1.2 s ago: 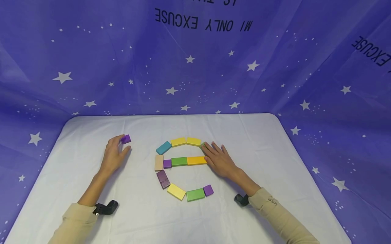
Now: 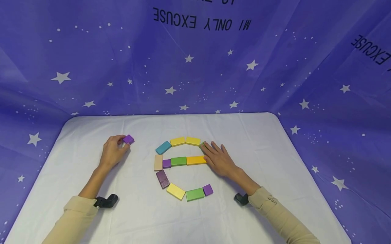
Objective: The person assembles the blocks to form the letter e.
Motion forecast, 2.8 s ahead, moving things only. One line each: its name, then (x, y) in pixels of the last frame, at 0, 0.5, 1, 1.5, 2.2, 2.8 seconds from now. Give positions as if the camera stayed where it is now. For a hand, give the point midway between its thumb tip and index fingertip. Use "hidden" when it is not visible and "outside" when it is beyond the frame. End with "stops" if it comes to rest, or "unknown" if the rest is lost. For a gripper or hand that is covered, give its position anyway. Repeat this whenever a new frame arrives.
small purple square block: (128, 140) (153, 146) (192, 168) (211, 180) (215, 183) (215, 184)
left hand: (124, 141) (150, 148) (190, 171) (209, 183) (213, 186) (213, 187)

